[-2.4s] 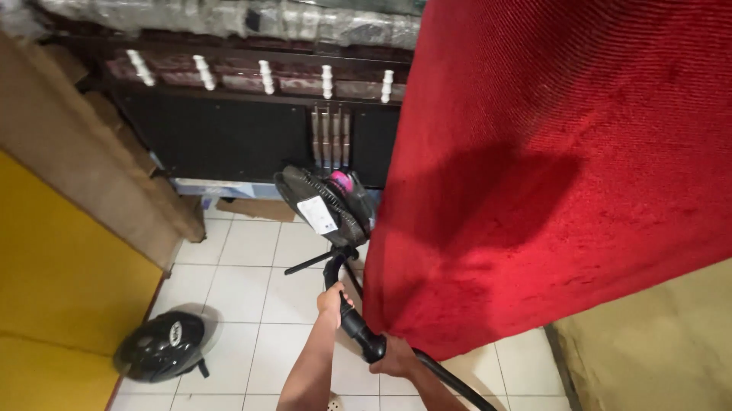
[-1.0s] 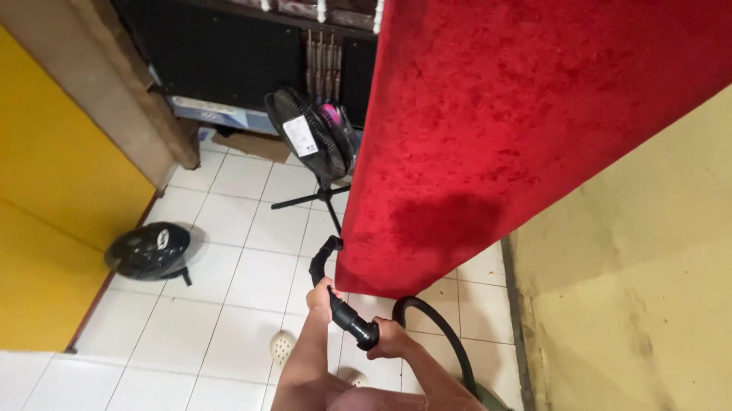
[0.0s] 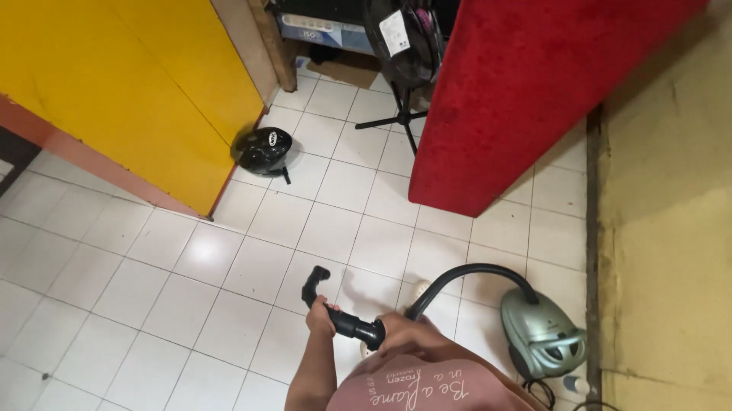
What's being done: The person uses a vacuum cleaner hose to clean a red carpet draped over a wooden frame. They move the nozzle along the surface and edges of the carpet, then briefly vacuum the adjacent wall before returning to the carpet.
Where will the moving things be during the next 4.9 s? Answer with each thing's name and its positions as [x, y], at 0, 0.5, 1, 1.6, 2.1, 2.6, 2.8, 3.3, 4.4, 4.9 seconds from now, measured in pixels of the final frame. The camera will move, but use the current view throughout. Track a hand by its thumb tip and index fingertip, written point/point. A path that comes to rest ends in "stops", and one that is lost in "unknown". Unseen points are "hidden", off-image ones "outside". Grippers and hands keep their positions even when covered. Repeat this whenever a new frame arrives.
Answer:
black vacuum hose with curved handle and nozzle: [341, 321] [362, 325] [435, 403] [458, 348] [420, 245] [431, 152] [448, 124] [495, 87] [500, 102] [499, 111]
left hand: [328, 296]/[326, 303] [356, 294]/[353, 298] [430, 370]/[430, 379] [462, 324]/[458, 329] [450, 247]/[441, 246] [458, 154]/[450, 151] [477, 125]/[468, 121] [527, 87]/[520, 86] [537, 104]/[532, 98] [535, 116]/[532, 108]
right hand: [381, 356]/[373, 336] [405, 373]/[402, 343] outside outside/[484, 372] [429, 304]/[445, 282] [440, 214]/[458, 198] [458, 191]/[475, 172] [502, 157]/[515, 137] [515, 169]/[525, 147] [513, 177]/[526, 156]

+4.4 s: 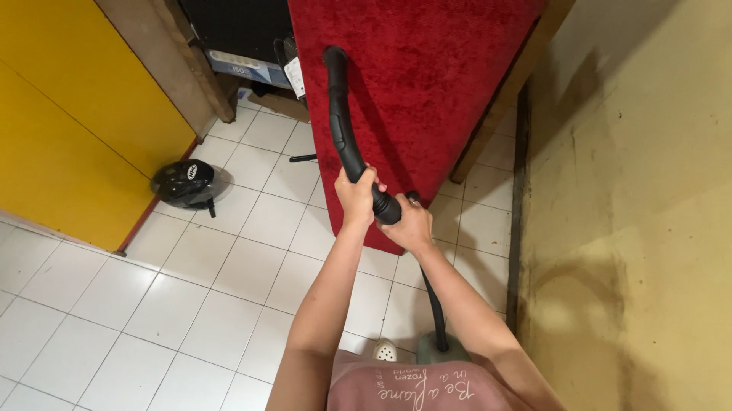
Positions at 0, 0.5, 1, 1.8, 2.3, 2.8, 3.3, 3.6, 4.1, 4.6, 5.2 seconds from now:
black vacuum hose with curved handle and nozzle: [353, 163] [355, 171] [362, 180] [375, 211] [369, 214] [394, 162] [454, 143] [466, 152] [456, 163] [435, 171] [398, 169]
left hand: [375, 171]/[370, 165] [378, 182]/[373, 174] [383, 191]/[378, 184] [393, 225]/[389, 218] [386, 232]/[383, 225] [411, 184]/[410, 174] [473, 167]/[473, 158] [484, 176]/[485, 167] [473, 186]/[473, 177] [452, 195]/[451, 186] [415, 191]/[413, 183]
right hand: [381, 227]/[392, 204] [382, 234]/[396, 212] [384, 241]/[399, 222] [387, 269]/[405, 255] [379, 276]/[398, 260] [405, 230]/[422, 214] [451, 217]/[471, 203] [458, 224]/[479, 211] [448, 231]/[468, 220] [432, 240]/[451, 228] [403, 238]/[421, 224]

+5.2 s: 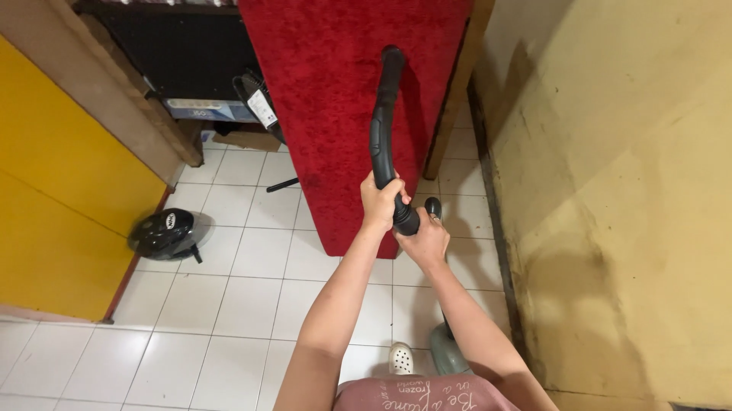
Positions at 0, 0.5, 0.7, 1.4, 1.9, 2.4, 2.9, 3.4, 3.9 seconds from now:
black vacuum hose with curved handle and nozzle: [383, 169] [346, 171] [329, 168] [311, 159] [295, 164] [305, 172] [313, 170] [326, 167] [346, 168]
left hand: [404, 183]/[401, 176] [365, 181]/[361, 174] [350, 176]/[345, 169] [331, 163]/[326, 157] [315, 168]/[310, 162] [324, 181]/[320, 174] [335, 177]/[329, 170] [351, 176]/[344, 169] [372, 175]/[366, 168]
right hand: [400, 233]/[414, 216] [371, 231]/[383, 210] [360, 227]/[371, 204] [348, 213]/[356, 192] [333, 217]/[342, 196] [339, 225]/[350, 207] [351, 224]/[362, 205] [363, 221]/[374, 203] [380, 222]/[392, 203]

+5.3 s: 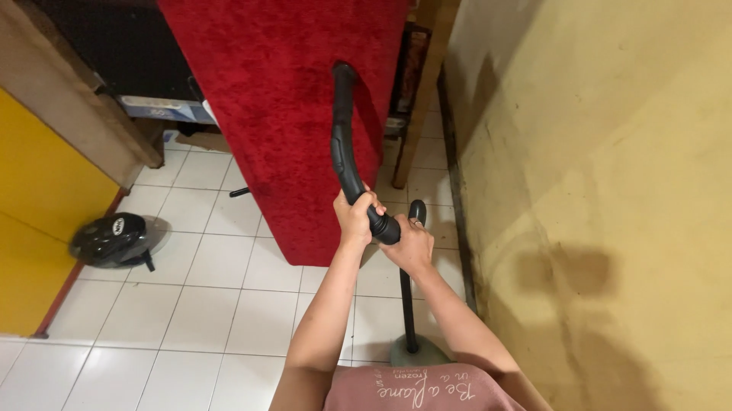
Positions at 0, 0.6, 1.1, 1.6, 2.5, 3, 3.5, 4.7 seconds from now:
black vacuum hose with curved handle and nozzle: [351, 183] [376, 189] [369, 220] [365, 248] [347, 262] [289, 227] [240, 197] [302, 212]
left hand: [375, 196]/[371, 188] [401, 204]/[396, 197] [391, 235]/[388, 229] [385, 256]/[381, 251] [368, 268]/[363, 265] [312, 229]/[305, 226] [262, 197]/[257, 195] [329, 218]/[322, 214]
right hand: [379, 240]/[393, 224] [398, 246]/[412, 232] [387, 277]/[401, 261] [380, 300]/[393, 282] [371, 312]/[381, 298] [326, 275]/[335, 250] [285, 244]/[294, 220] [343, 263]/[352, 242]

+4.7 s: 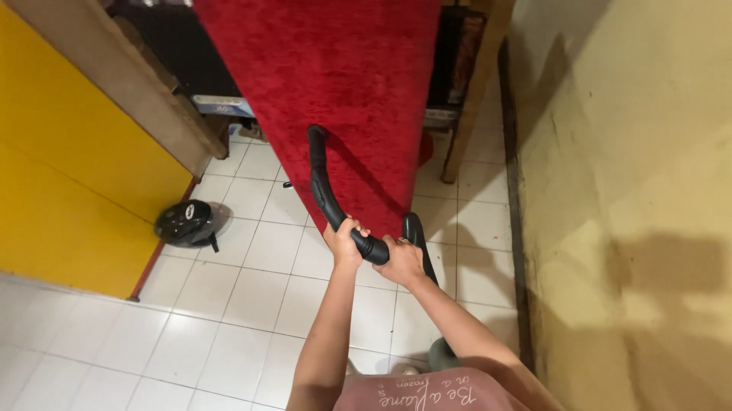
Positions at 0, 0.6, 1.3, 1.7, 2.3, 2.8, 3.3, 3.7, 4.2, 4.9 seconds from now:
black vacuum hose with curved handle and nozzle: [333, 212] [356, 227] [385, 244] [397, 258] [446, 219] [462, 182] [477, 170] [493, 173] [502, 136] [476, 123]
left hand: [358, 220]/[351, 216] [383, 238]/[374, 231] [409, 258]/[401, 252] [419, 273]/[413, 269] [462, 231]/[457, 229] [468, 179]/[466, 151] unknown
right hand: [373, 264]/[383, 243] [387, 282]/[399, 264] [406, 303]/[419, 291] [412, 319]/[425, 310] [435, 278]/[451, 274] [445, 213]/[458, 214] [456, 200]/[467, 201] [461, 203]/[474, 204] [490, 187]/[497, 182] [467, 149]/[474, 147]

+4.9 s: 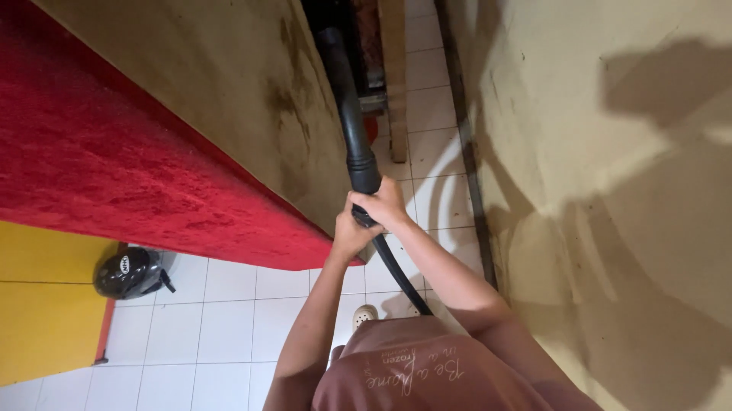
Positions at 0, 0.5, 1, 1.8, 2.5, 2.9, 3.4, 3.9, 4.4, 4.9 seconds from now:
black vacuum hose with curved handle and nozzle: [359, 154] [344, 167] [347, 184] [347, 195] [348, 198] [350, 200] [354, 209] [358, 216] [355, 202] [348, 198]
left hand: [387, 225]/[362, 194] [385, 235]/[358, 216] [383, 251]/[358, 235] [380, 263]/[357, 245] [379, 267]/[358, 251] [380, 270]/[360, 253] [382, 277]/[363, 259] [385, 282]/[365, 265] [386, 270]/[364, 254] [385, 274]/[358, 252]
right hand: [350, 196]/[362, 186] [339, 211]/[352, 203] [340, 224]/[352, 215] [341, 236]/[351, 226] [344, 240]/[352, 229] [346, 243]/[353, 232] [349, 249]/[356, 240] [350, 255]/[358, 250] [351, 243]/[358, 234] [339, 246]/[353, 234]

